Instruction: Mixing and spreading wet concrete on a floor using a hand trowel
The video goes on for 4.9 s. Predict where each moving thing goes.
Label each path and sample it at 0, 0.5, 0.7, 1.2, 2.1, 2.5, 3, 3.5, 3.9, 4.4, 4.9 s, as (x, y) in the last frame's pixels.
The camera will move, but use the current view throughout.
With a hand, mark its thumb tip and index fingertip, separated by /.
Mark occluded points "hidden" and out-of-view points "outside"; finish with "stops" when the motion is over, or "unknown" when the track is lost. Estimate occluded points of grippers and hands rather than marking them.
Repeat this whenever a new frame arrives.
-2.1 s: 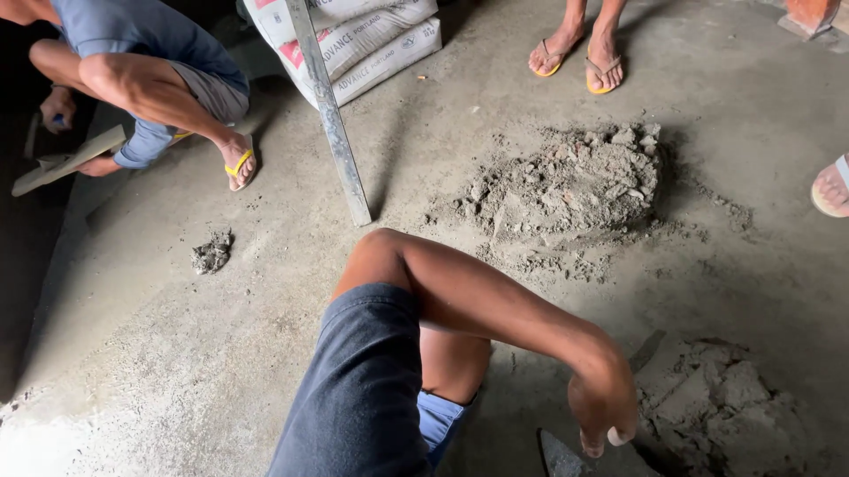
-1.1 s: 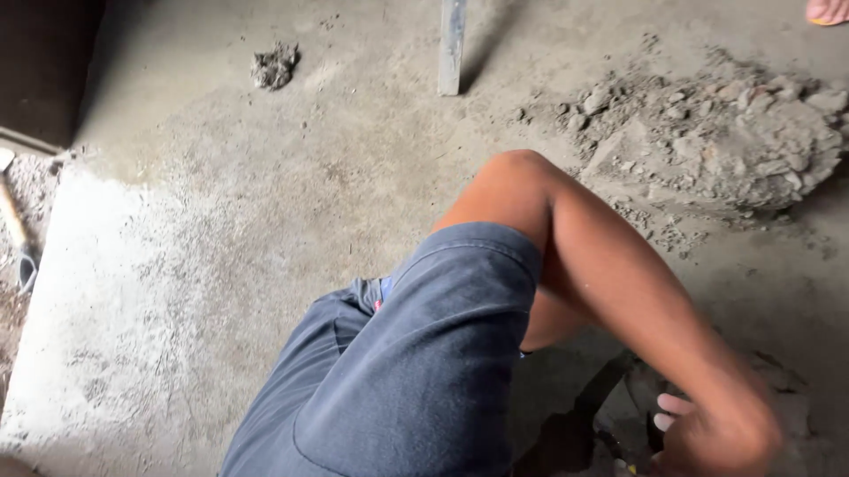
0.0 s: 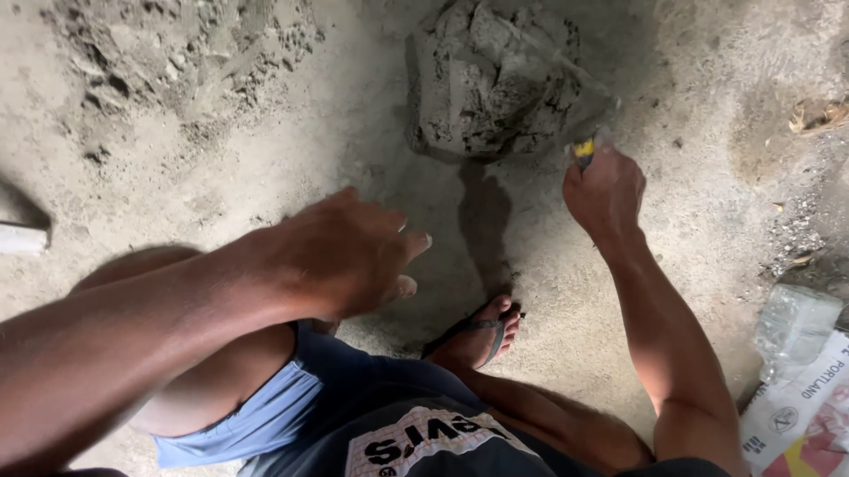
hand trowel with black and yellow handle: (580, 103) (540, 124) (540, 128) (563, 121) (593, 96) (577, 99) (554, 85) (483, 94) (466, 113) (175, 144) (213, 130)
left hand: (408, 288)/(405, 256) (422, 284)/(417, 251) (426, 286)/(417, 252) (421, 280)/(415, 255) (434, 293)/(422, 265) (424, 297)/(417, 269) (502, 257)/(486, 215) (516, 215)/(478, 177) (428, 179)/(417, 191) (190, 201)/(182, 213) (245, 159)/(241, 173)
right hand: (569, 163)/(585, 157) (538, 175)/(556, 149) (531, 182)/(550, 171) (567, 177)/(585, 178) (582, 174)/(605, 139) (573, 166)/(590, 141) (546, 141)/(545, 168) (506, 139)/(461, 164) (463, 238)/(427, 236) (483, 270)/(483, 259) (475, 261)/(484, 261)

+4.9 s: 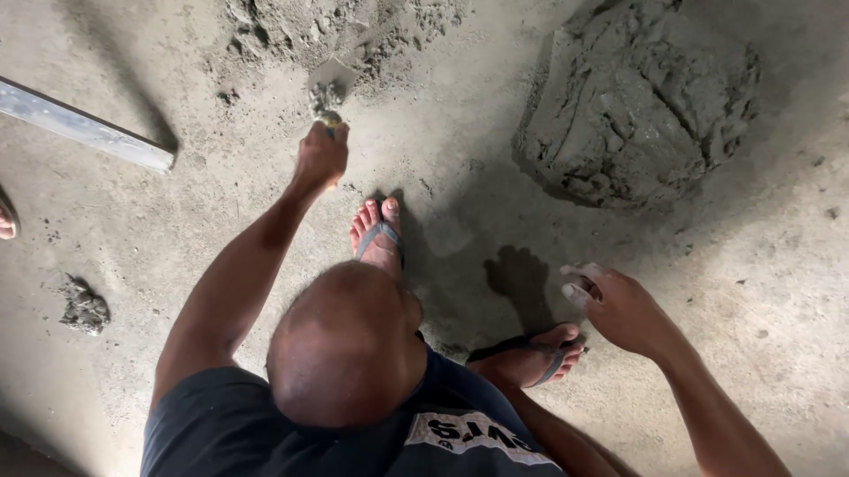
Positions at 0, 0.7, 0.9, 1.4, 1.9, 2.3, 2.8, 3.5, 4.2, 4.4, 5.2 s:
hand trowel with black and yellow handle: (330, 93) (329, 99) (345, 67) (351, 54) (350, 33) (365, 2) outside outside (394, 41) (356, 64) (411, 28)
left hand: (352, 127)/(344, 138) (355, 153)/(344, 156) (376, 103)/(365, 109) (376, 96)/(360, 100) (371, 81)/(359, 79) (388, 45)/(378, 44) (390, 34)/(387, 26) (407, 46)/(403, 37) (419, 100)/(404, 91) (386, 111)/(369, 119) (436, 84)/(415, 85)
right hand: (562, 287)/(568, 287) (542, 286)/(557, 287) (545, 301)/(556, 297) (562, 288)/(569, 288) (566, 295)/(560, 279) (545, 295)/(540, 272) (551, 299)/(551, 297) (531, 292)/(530, 279) (549, 316)/(550, 303) (546, 294)/(543, 263) (514, 247)/(501, 229)

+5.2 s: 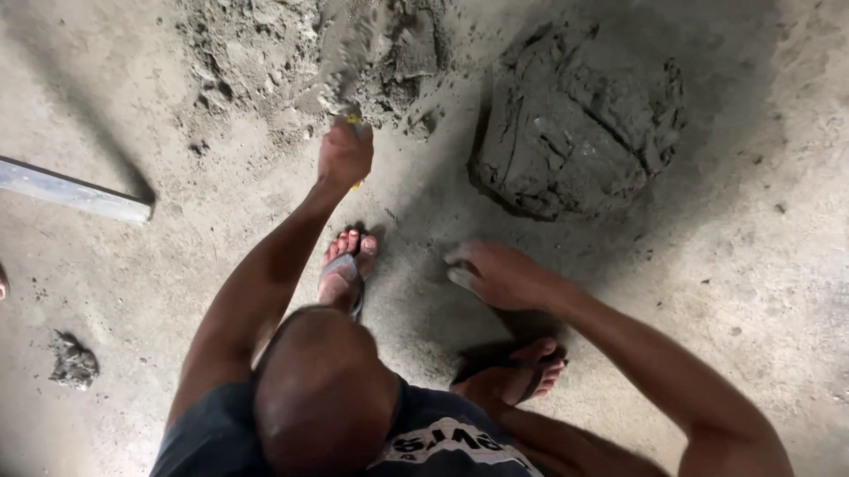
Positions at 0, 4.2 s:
hand trowel with black and yellow handle: (345, 74) (416, 62)
left hand: (375, 122)/(358, 125) outside
right hand: (451, 272)/(443, 254) (398, 113)/(418, 117)

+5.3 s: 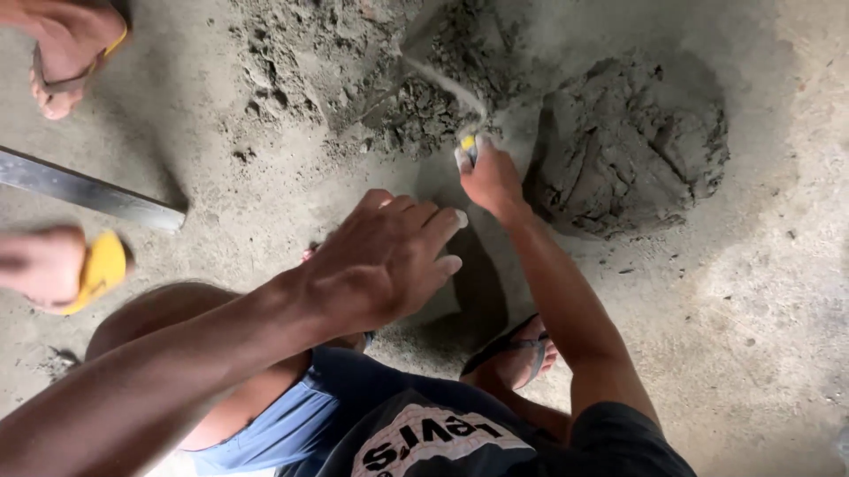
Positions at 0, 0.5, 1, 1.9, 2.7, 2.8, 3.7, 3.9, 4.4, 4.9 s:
hand trowel with black and yellow handle: (462, 101) (501, 86) (529, 68) (509, 45) (470, 119) (472, 107) (520, 46) (523, 32) (462, 143) (446, 154)
left hand: (457, 262)/(443, 250) (430, 285)/(423, 265) (433, 292)/(426, 272) (434, 300)/(423, 284) (429, 291)/(419, 277) (431, 289)/(423, 275) (420, 317)/(409, 306) (424, 320)/(412, 305) (432, 318)/(426, 298) (445, 331)/(436, 312)
right hand: (459, 159)/(479, 139) (495, 131)/(499, 138) (525, 105)/(518, 114) (506, 89)/(507, 105) (489, 156)/(503, 173) (490, 140)/(498, 152) (532, 94)/(548, 86) (525, 69)/(532, 64) (473, 183)/(474, 185) (469, 171)/(460, 180)

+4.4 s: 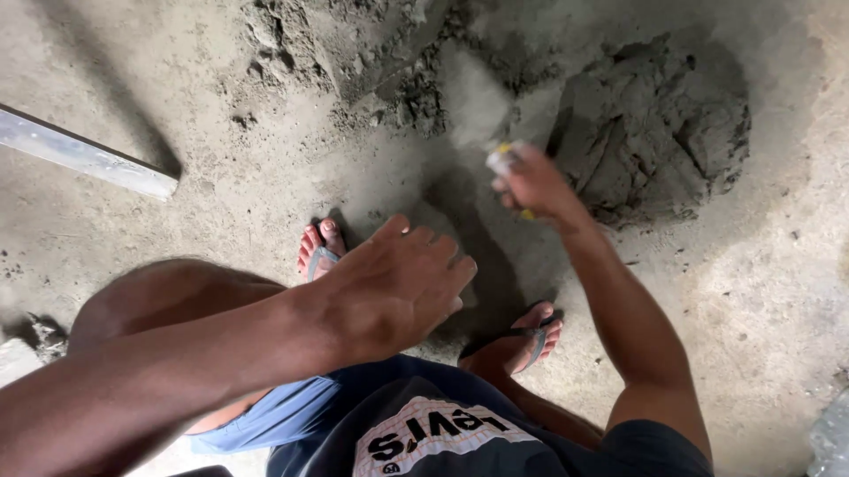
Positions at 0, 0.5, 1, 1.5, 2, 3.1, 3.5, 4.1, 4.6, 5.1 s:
hand trowel with black and yellow handle: (483, 117) (461, 128) (532, 85) (532, 64) (539, 49) (542, 47) (582, 28) (517, 60) (487, 69) (404, 91)
left hand: (461, 302)/(455, 281) (474, 316)/(464, 296) (472, 308)/(454, 300) (464, 314)/(456, 297) (458, 302)/(453, 287) (450, 305)/(443, 290) (446, 305)/(439, 286) (445, 306)/(440, 289) (434, 293)/(441, 287) (446, 306)/(431, 295)
right hand: (493, 161)/(492, 163) (486, 148)/(474, 157) (517, 149)/(542, 123) (515, 127)/(544, 96) (521, 114)/(544, 95) (524, 115)/(548, 90) (546, 85)/(581, 69) (515, 129)/(536, 88) (494, 133)/(505, 95) (415, 126)/(397, 143)

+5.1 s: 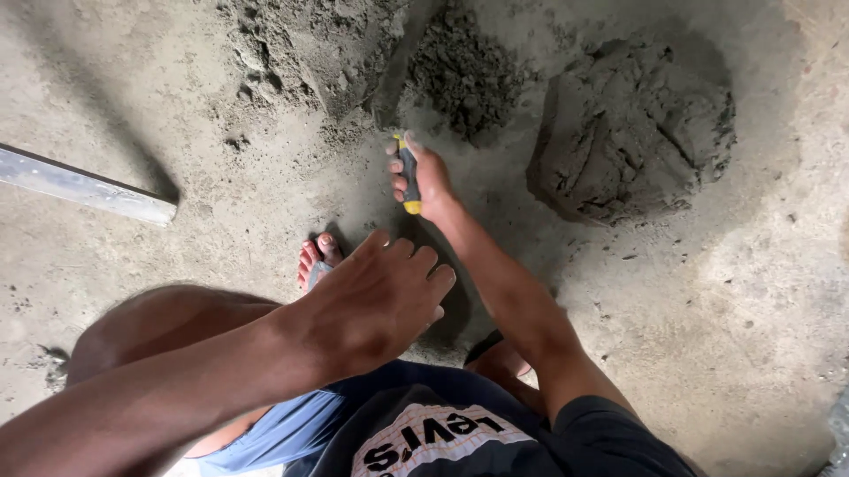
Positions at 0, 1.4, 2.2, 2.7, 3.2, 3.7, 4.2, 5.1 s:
hand trowel with black and yellow handle: (393, 101) (400, 62) (418, 48) (421, 36) (402, 39) (402, 38) (380, 71) (379, 73)
left hand: (441, 308)/(425, 298) (418, 291)/(407, 278) (439, 271)/(424, 261) (421, 269)/(414, 263) (436, 272)/(423, 261) (450, 295)/(434, 275) (427, 297)/(411, 286) (429, 281)/(448, 278)
right hand: (406, 134)/(389, 151) (406, 116)/(395, 123) (436, 95)/(418, 111) (430, 73)/(421, 86) (409, 82)/(399, 87) (413, 88)/(412, 86) (378, 141)/(392, 128) (375, 147)/(375, 155)

